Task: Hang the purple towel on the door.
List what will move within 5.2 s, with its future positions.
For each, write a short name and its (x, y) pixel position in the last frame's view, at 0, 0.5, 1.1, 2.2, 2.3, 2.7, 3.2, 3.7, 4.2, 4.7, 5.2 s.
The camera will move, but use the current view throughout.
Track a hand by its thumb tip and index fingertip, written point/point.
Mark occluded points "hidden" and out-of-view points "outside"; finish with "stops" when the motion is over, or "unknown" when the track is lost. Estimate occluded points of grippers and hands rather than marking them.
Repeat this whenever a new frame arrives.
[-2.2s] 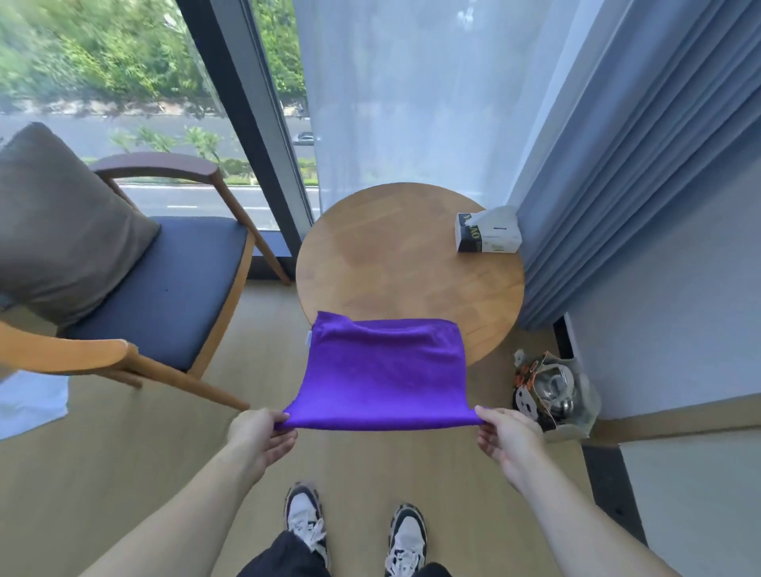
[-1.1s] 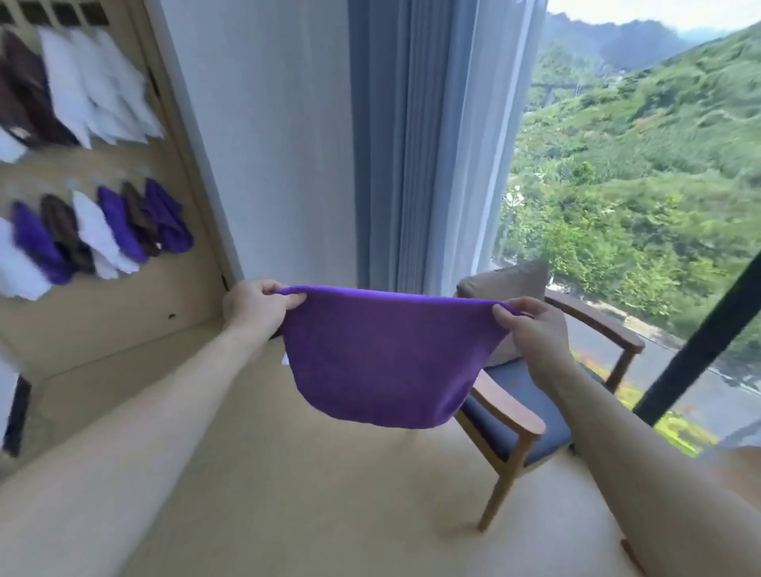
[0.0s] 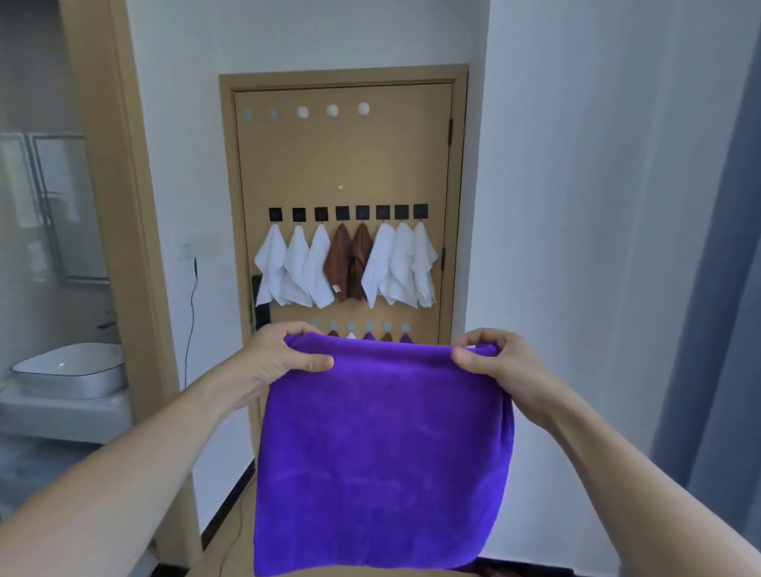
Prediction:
purple towel: (383, 454) (301, 289) (295, 238) (265, 192) (258, 187) (254, 172) (254, 163) (253, 165) (254, 178) (244, 174) (244, 174)
left hand: (339, 366)/(329, 348) (287, 240)/(284, 246) (264, 203)/(265, 208) (239, 151)/(247, 148) (234, 146)/(241, 141) (227, 131)/(235, 125) (231, 123)/(237, 119) (235, 128)/(236, 129) (244, 146)/(244, 145) (242, 177)/(243, 176) (266, 221)/(268, 214)
right hand: (447, 355)/(455, 357) (354, 246)/(352, 253) (322, 205)/(323, 209) (277, 155)/(269, 151) (270, 149)/(262, 145) (263, 129)/(260, 127) (264, 122)/(260, 120) (260, 125)/(259, 124) (255, 148)/(257, 148) (264, 186)/(265, 176) (288, 228)/(289, 218)

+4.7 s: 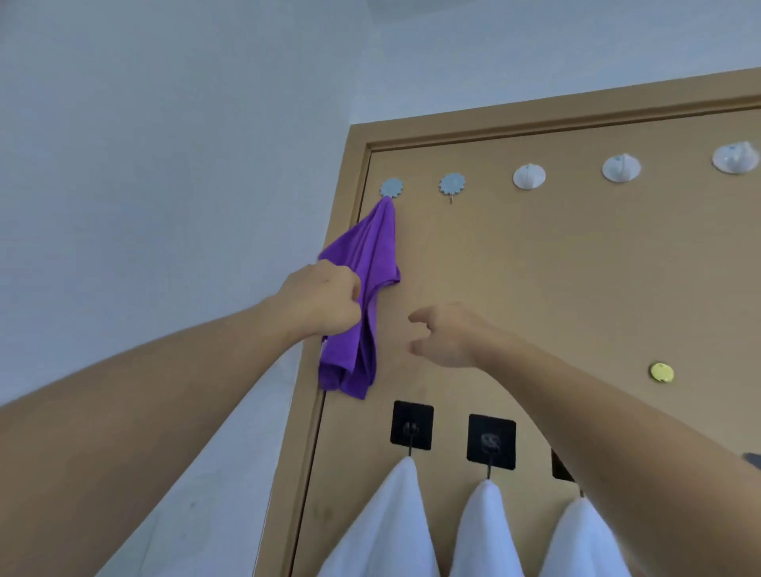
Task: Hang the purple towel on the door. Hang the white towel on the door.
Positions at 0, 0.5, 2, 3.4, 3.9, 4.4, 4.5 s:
left hand: (350, 302)/(353, 301) (444, 545)/(444, 482) unknown
right hand: (409, 340)/(411, 310) outside/(556, 522) unknown

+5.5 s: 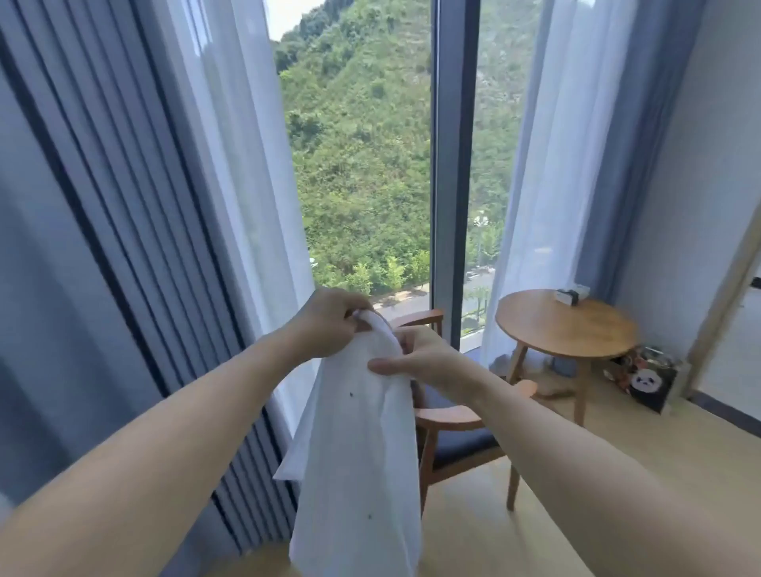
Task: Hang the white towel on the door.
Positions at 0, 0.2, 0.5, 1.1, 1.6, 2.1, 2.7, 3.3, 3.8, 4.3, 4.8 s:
white towel: (357, 452) (479, 448) (611, 404) outside outside (674, 242) (604, 232) (558, 215) (583, 229) (607, 302) (592, 331)
left hand: (356, 316)/(368, 325) (465, 300)/(481, 313) (570, 292)/(568, 298) (760, 268)/(758, 273) outside (717, 131)/(714, 141) (583, 149)/(578, 158) (537, 140)/(537, 148) (589, 202)/(592, 204) (601, 271)/(600, 277) (554, 296)/(557, 299)
right hand: (370, 368)/(366, 354) (525, 389)/(532, 388) (740, 384)/outside outside outside (728, 211)/(724, 212) (677, 152)/(681, 156) (612, 141)/(609, 142) (652, 197)/(653, 198) (659, 252)/(662, 253) (597, 275)/(600, 275)

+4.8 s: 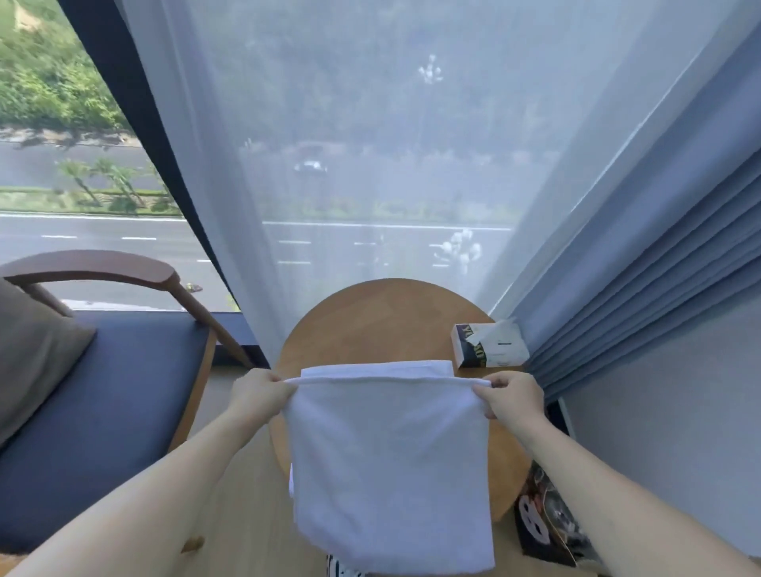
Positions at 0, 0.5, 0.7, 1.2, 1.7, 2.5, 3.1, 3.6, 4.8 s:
white towel: (390, 464) (383, 438) (381, 444) (382, 450) (385, 455) (362, 524) outside hidden hidden
left hand: (285, 388)/(285, 400) (304, 364)/(304, 367) (305, 387)/(297, 380) (327, 489)/(305, 511) (360, 538)/(359, 538) (311, 563)/(290, 529) unknown
right hand: (470, 381)/(474, 388) (456, 352)/(457, 352) (451, 394)/(453, 391) (467, 510)/(488, 527) (425, 549)/(423, 551) (385, 564)/(401, 565) unknown

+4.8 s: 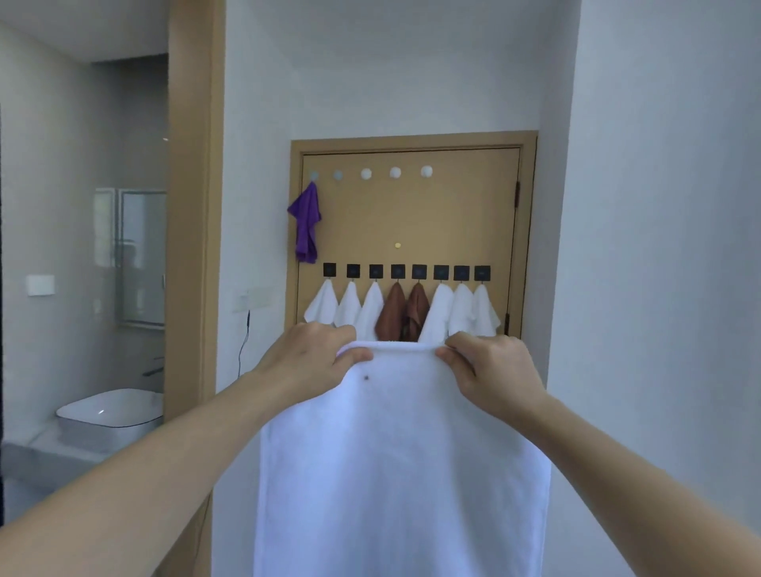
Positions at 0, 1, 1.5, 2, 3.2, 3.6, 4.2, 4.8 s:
white towel: (402, 464) (379, 280) (361, 265) (332, 241) hidden (332, 236) (325, 226) hidden
left hand: (366, 346)/(333, 357) (357, 235)/(352, 232) (342, 226)/(346, 227) (315, 208)/(322, 206) unknown
right hand: (448, 344)/(460, 360) (395, 237)/(397, 241) (372, 235)/(371, 234) (346, 213)/(346, 211) unknown

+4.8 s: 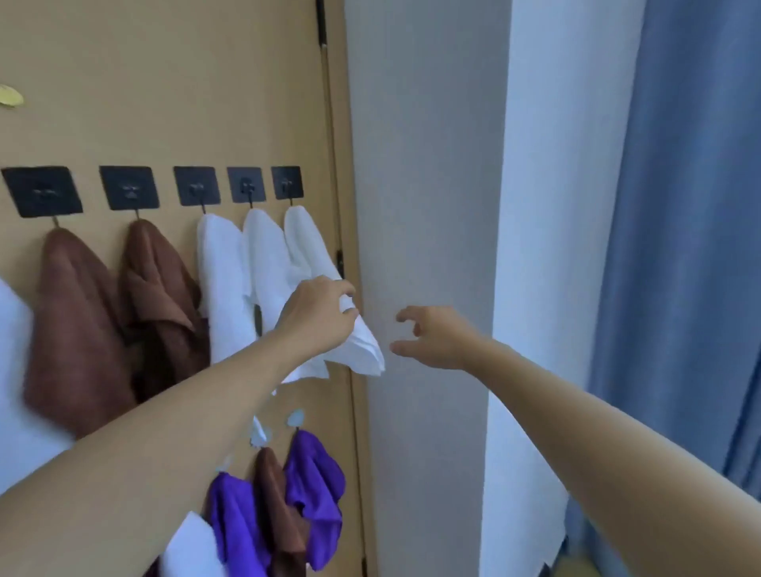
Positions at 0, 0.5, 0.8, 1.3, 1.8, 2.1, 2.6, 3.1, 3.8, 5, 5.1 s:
left hand: (354, 306)/(353, 293) (560, 518)/(560, 508) (595, 554)/(593, 554) outside outside outside outside outside outside unknown
right hand: (390, 344)/(398, 316) (607, 512)/(612, 500) outside outside outside outside outside outside outside unknown

